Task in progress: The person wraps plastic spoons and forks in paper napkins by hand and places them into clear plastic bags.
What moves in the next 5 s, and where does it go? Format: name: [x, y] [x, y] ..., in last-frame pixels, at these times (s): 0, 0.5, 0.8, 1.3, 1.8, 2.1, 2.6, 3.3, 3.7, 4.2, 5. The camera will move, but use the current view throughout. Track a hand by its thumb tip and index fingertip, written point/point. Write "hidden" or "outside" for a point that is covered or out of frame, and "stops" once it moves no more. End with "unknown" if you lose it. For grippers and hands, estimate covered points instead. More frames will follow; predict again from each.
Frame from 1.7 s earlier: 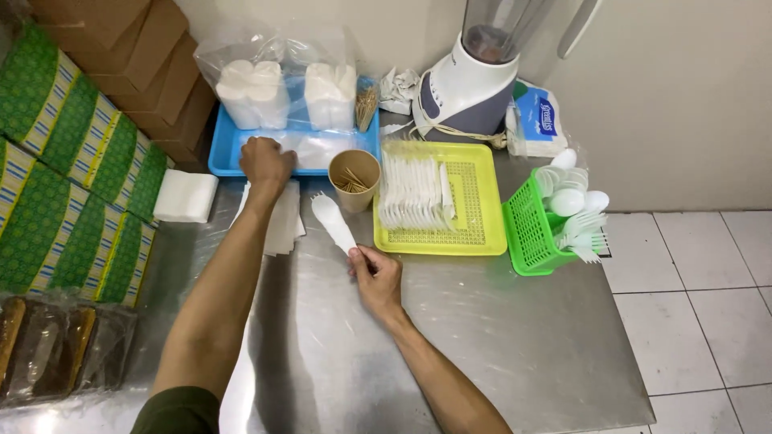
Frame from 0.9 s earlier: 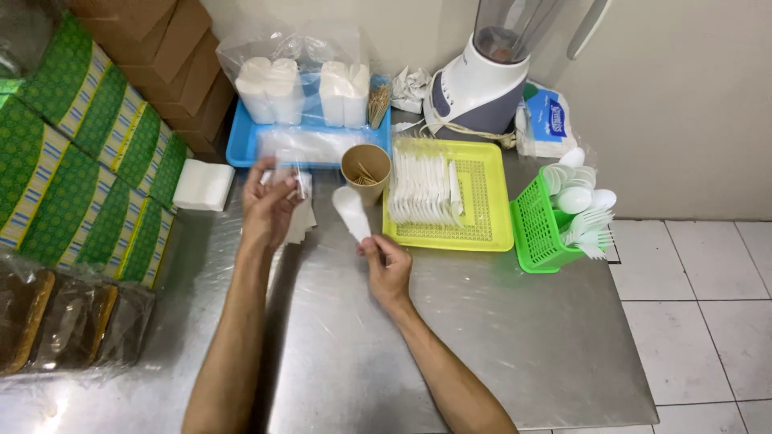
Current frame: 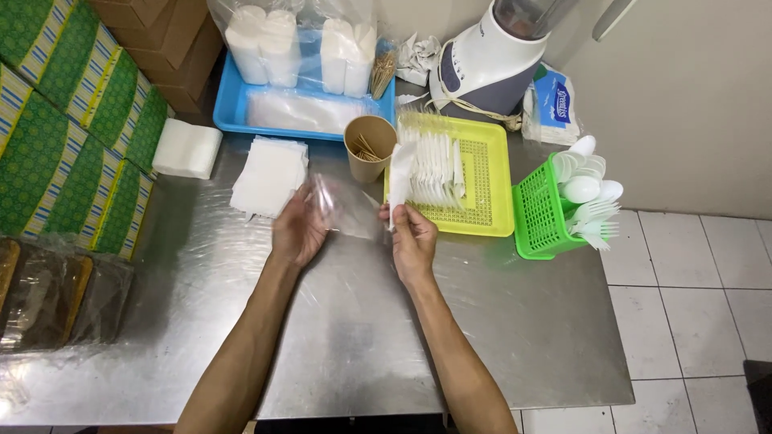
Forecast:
napkin-wrapped spoon and fork: [399, 181] [395, 185] [388, 186] [382, 190] [388, 182] [376, 185] [368, 206] stops
clear plastic sleeve bag: [347, 209] [345, 201] [347, 201] [353, 204] [301, 189] [296, 187] [293, 185] [320, 190] [332, 189] [341, 191] [349, 199]
left hand: [298, 193]/[318, 176] [297, 207]/[349, 184] [357, 212]/[364, 196] [367, 212]/[376, 203] [320, 182]/[320, 178] [319, 186]/[322, 181] [312, 183]/[316, 177] [335, 193]/[338, 185] [344, 199]/[348, 188] [358, 211]/[363, 201] [360, 216]/[360, 201]
right hand: [399, 207]/[388, 203] [398, 209]/[390, 206] [395, 209]/[389, 203] [394, 212]/[390, 204] [397, 206]/[391, 200] [389, 208]/[382, 205] [394, 223]/[390, 227] [391, 227]/[390, 236] [391, 226]/[388, 235] [395, 220]/[391, 223] [390, 222]/[387, 224]

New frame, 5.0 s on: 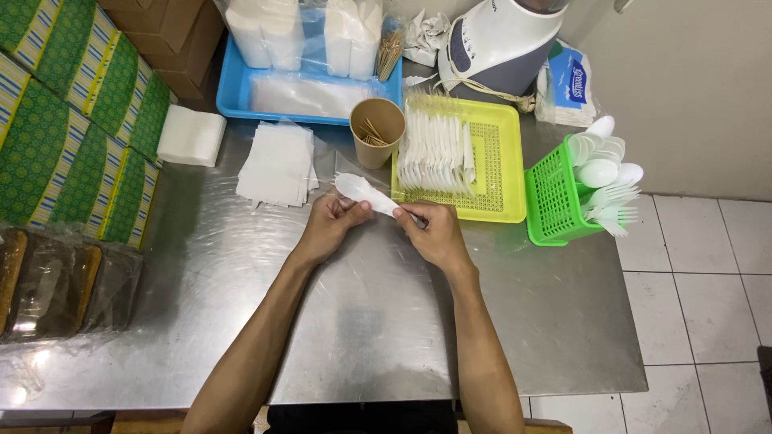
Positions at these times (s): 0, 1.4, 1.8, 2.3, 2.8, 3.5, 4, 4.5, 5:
napkin-wrapped spoon and fork: [372, 197] [346, 189] [343, 189] [343, 189] [338, 191] [339, 194] [355, 189] [356, 191] [401, 198]
clear plastic sleeve bag: [353, 187] [337, 187] [334, 184] [332, 186] [330, 189] [337, 193] [355, 189] [356, 190] [401, 199]
left hand: [365, 204]/[365, 189] [350, 189]/[345, 170] [375, 203]/[368, 181] [364, 194]/[359, 175] [367, 196]/[357, 175] [334, 182]/[339, 167] [292, 170]/[316, 160] [329, 175]/[337, 176] [383, 211]/[378, 198]
right hand: [396, 210]/[393, 213] [388, 206]/[394, 200] [383, 207]/[391, 199] [390, 208]/[392, 195] [384, 207]/[391, 192] [386, 206]/[401, 191] [404, 199]/[415, 193] [405, 196]/[422, 187] [454, 182]/[470, 175]

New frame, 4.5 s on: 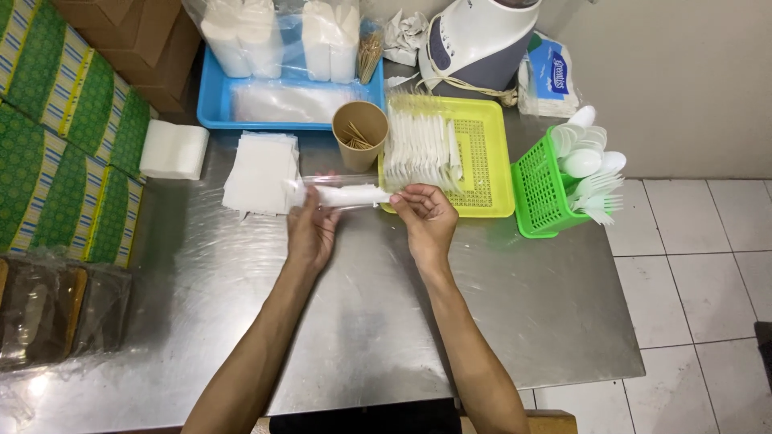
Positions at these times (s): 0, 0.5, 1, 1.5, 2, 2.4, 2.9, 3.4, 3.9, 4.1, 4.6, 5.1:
napkin-wrapped spoon and fork: [341, 195] [387, 199] [386, 189] [480, 148] [454, 145] [455, 144] [451, 142] [467, 151] stops
clear plastic sleeve bag: [341, 194] [387, 200] [390, 187] [484, 147] [455, 142] [456, 142] [452, 140] [468, 150] stops
left hand: [313, 181]/[321, 181] [369, 213]/[364, 201] [373, 216]/[366, 199] [384, 223]/[380, 194] [395, 229]/[396, 198] [398, 231]/[399, 199] [399, 233]/[398, 203] [389, 229]/[387, 199] [384, 230]/[380, 200] stops
right hand: [391, 197]/[408, 187] [438, 180]/[453, 172] [385, 200]/[413, 177] [488, 156]/[507, 134] [463, 155]/[457, 145] [432, 148]/[454, 136] [429, 150]/[449, 138] [473, 138]/[495, 109] [575, 154]/[570, 137] [584, 145]/[586, 129] [573, 158]/[583, 146] [609, 158]/[612, 141]

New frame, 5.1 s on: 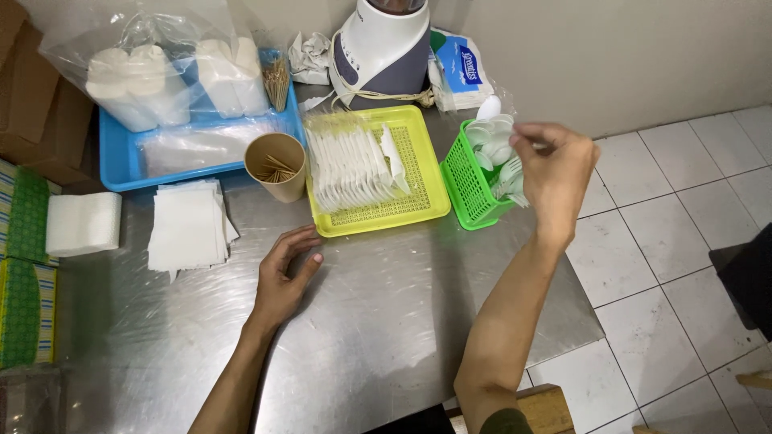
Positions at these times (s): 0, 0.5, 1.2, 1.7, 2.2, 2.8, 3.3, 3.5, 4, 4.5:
white plastic spoon: [511, 166] [381, 184] [327, 226] [324, 225] [322, 221] [308, 214] [320, 218] [322, 215] [331, 224] [333, 224]
white plastic fork: hidden hidden hidden [510, 181] [538, 159] [317, 229] [329, 224] stops
left hand: [322, 256]/[315, 230] [309, 254]/[308, 230] [308, 251]/[320, 253] [307, 250]/[318, 253] [301, 249]/[316, 253] [287, 246]/[307, 235] [301, 249]/[318, 238] [301, 247]/[319, 239] [307, 250]/[320, 231] [319, 260]/[325, 232]
right hand: [515, 142]/[513, 126] [414, 147]/[404, 132] [454, 172]/[451, 151] [524, 178]/[519, 164] [581, 141]/[570, 126] [340, 198]/[329, 186] [339, 215]/[348, 192] [340, 214]/[350, 192] [341, 208]/[354, 188] [337, 208]/[353, 188]

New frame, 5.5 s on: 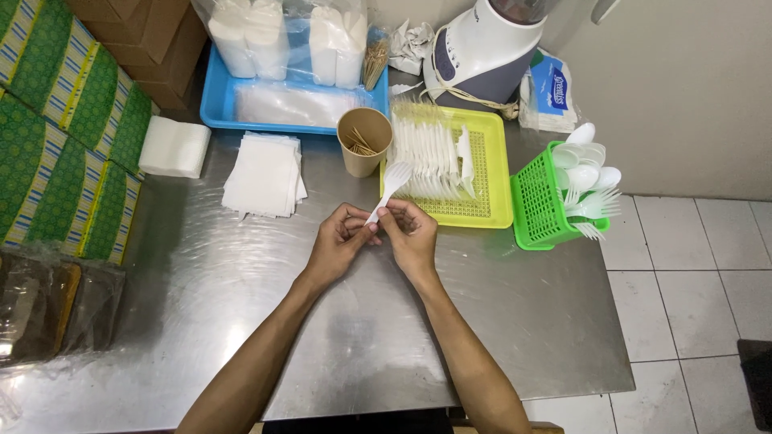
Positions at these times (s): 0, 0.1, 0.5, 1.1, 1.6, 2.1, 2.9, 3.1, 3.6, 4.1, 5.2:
white plastic spoon: [385, 199] [382, 200] [384, 203] [377, 206] [384, 204] [376, 207] [364, 217] [360, 219] [346, 206] [347, 206] [352, 213]
white plastic fork: [386, 198] [383, 199] [385, 202] [378, 205] [385, 203] [377, 206] [364, 215] [360, 217] [346, 205] [347, 205] [352, 212]
white paper napkin: hidden hidden [260, 173] [266, 167] [327, 184] [351, 206] [364, 219] [362, 219] [351, 209] [350, 210] [355, 218]
left hand: [375, 226]/[373, 216] [375, 226]/[372, 217] [311, 196]/[313, 186] [270, 180]/[265, 179] [318, 191]/[319, 182] [337, 196]/[347, 189] [357, 212]/[364, 201] [366, 211]/[365, 206] [347, 195]/[346, 193] [353, 199]/[346, 197] [360, 207]/[354, 201]
right hand: [380, 210]/[382, 203] [374, 214]/[379, 201] [380, 211]/[384, 198] [372, 214]/[377, 203] [379, 214]/[385, 202] [373, 218]/[378, 204] [365, 228]/[365, 212] [365, 229]/[361, 215] [366, 227]/[361, 215] [364, 227]/[360, 218] [361, 230]/[369, 214]

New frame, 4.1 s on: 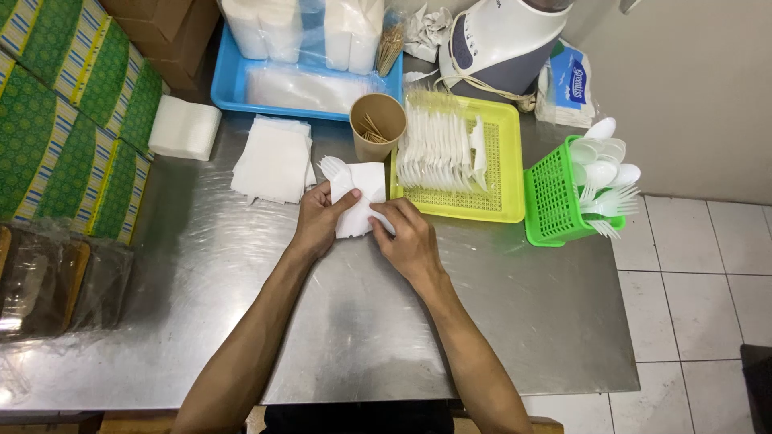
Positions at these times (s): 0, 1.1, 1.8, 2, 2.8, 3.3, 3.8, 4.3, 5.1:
wooden toothpick: hidden hidden hidden hidden hidden [364, 108] [379, 185] [367, 193] [363, 198]
right hand: [373, 217]/[369, 208] [370, 220]/[378, 204] [390, 178]/[398, 165] [369, 136]/[361, 126] [385, 121]/[381, 120] [378, 116]/[380, 114] [384, 193]/[372, 181] [378, 207]/[371, 198] [387, 195]/[397, 197]

